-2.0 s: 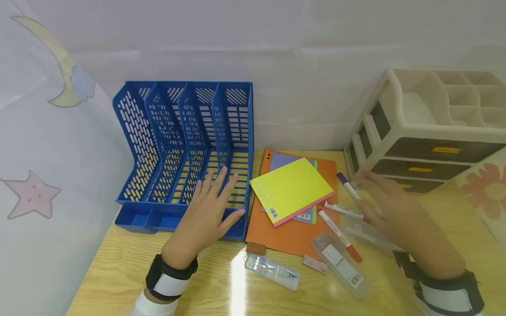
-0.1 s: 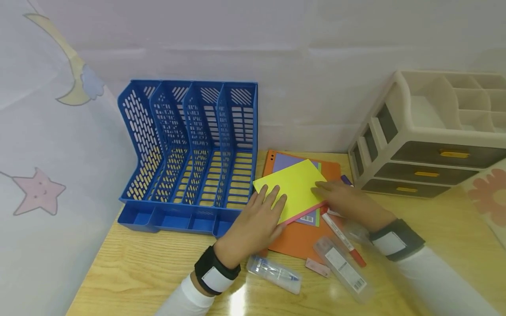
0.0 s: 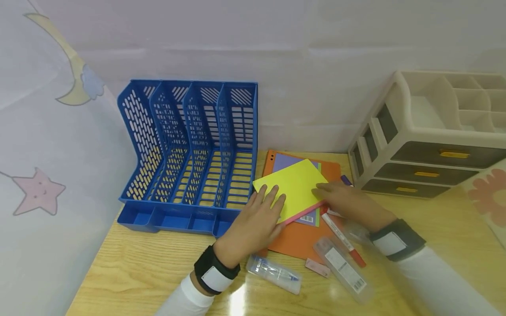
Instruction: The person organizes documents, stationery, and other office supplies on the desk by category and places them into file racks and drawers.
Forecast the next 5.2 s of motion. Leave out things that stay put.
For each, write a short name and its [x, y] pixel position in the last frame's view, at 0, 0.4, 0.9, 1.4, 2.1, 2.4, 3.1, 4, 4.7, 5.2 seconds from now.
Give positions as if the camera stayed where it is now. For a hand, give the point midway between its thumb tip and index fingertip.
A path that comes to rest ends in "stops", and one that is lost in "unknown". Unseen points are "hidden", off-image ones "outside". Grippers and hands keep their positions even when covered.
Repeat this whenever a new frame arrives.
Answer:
yellow notebook with pink spine: [294, 190] [294, 186] [296, 177] [302, 173] [311, 161] [319, 166] [306, 177] [252, 149] [216, 141] [213, 127]
left hand: [291, 211] [294, 212] [306, 196] [291, 183] [295, 182] [303, 190] [296, 189] [243, 168] [212, 157] [215, 145]
right hand: [328, 202] [330, 196] [333, 177] [329, 165] [342, 159] [341, 160] [339, 167] [360, 161] [358, 163] [350, 170]

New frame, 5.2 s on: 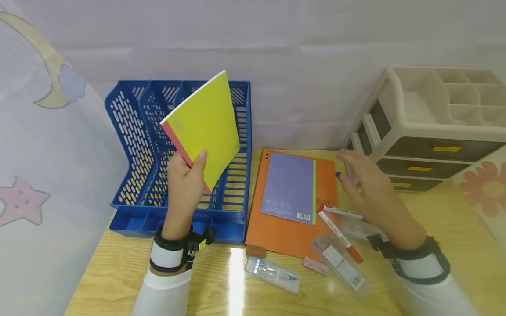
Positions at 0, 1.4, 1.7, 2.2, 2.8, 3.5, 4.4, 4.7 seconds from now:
yellow notebook with pink spine: [206, 129] [237, 127] [239, 131] [241, 139] [243, 143] stops
left hand: [209, 146] [236, 136] [243, 144] [245, 152] [237, 140] [264, 164] [292, 194] [289, 201]
right hand: [345, 167] [338, 186] [339, 186] [338, 184] [336, 176] [331, 177] [323, 183] [325, 182]

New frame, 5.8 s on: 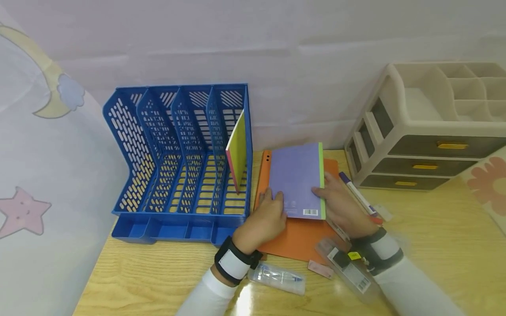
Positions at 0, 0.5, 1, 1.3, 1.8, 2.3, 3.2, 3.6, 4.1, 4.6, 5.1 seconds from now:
purple notebook with green spine: [297, 182] [312, 166] [307, 158] [289, 158] [276, 173] [269, 175] [225, 183] [199, 188] [176, 184] [184, 168] [195, 155]
left hand: [288, 203] [291, 181] [287, 170] [279, 168] [271, 170] [258, 169] [209, 175] [185, 180] [163, 173] [174, 152] [186, 137]
right hand: [317, 177] [330, 168] [324, 178] [313, 185] [294, 198] [281, 209] [319, 181] [325, 180] [336, 188] [340, 198] [342, 199]

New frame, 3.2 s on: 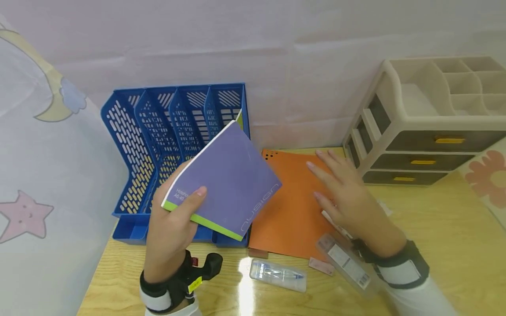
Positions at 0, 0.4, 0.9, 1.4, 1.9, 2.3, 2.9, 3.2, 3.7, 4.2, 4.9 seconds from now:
purple notebook with green spine: [224, 183] [199, 188] [175, 184] [184, 169] [194, 155] [208, 144] [220, 134] [224, 133] [230, 132] [234, 137] [235, 144]
left hand: [208, 175] [184, 181] [162, 174] [172, 153] [184, 138] [205, 126] [220, 122] [224, 119] [232, 121] [242, 124] [250, 136]
right hand: [318, 179] [324, 177] [335, 186] [339, 195] [341, 196] [340, 196] [338, 185] [339, 184] [336, 190] [335, 190] [339, 187]

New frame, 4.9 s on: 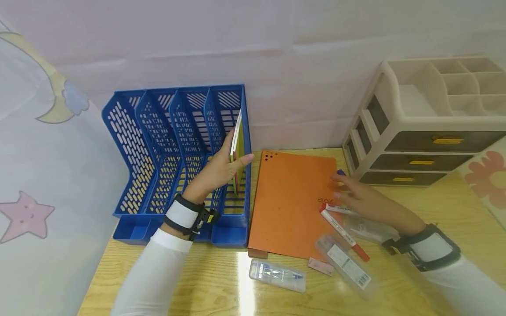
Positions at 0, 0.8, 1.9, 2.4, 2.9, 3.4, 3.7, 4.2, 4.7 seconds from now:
orange folder: [293, 203] [293, 203] [293, 203] [293, 203] [294, 203] [298, 203] [300, 202] [303, 200] [302, 198]
left hand: [249, 137] [244, 139] [291, 188] [287, 197] [283, 195] [276, 188] [273, 187] [271, 183] [277, 180]
right hand: [338, 188] [343, 185] [345, 185] [346, 187] stops

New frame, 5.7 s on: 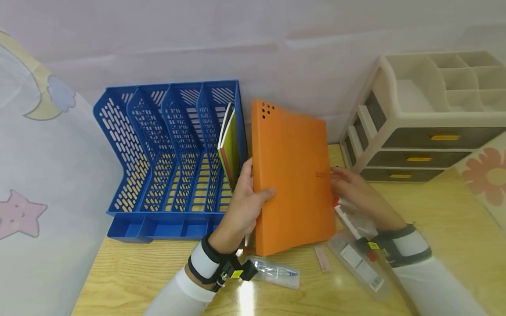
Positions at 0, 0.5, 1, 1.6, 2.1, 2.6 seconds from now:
orange folder: [293, 177] [297, 164] [304, 162] [300, 157] [265, 149] [224, 155]
left hand: [274, 171] [272, 167] [278, 173] [269, 183] [229, 180] [192, 177]
right hand: [337, 174] [338, 168] [344, 163] [348, 165] [353, 167] [349, 173]

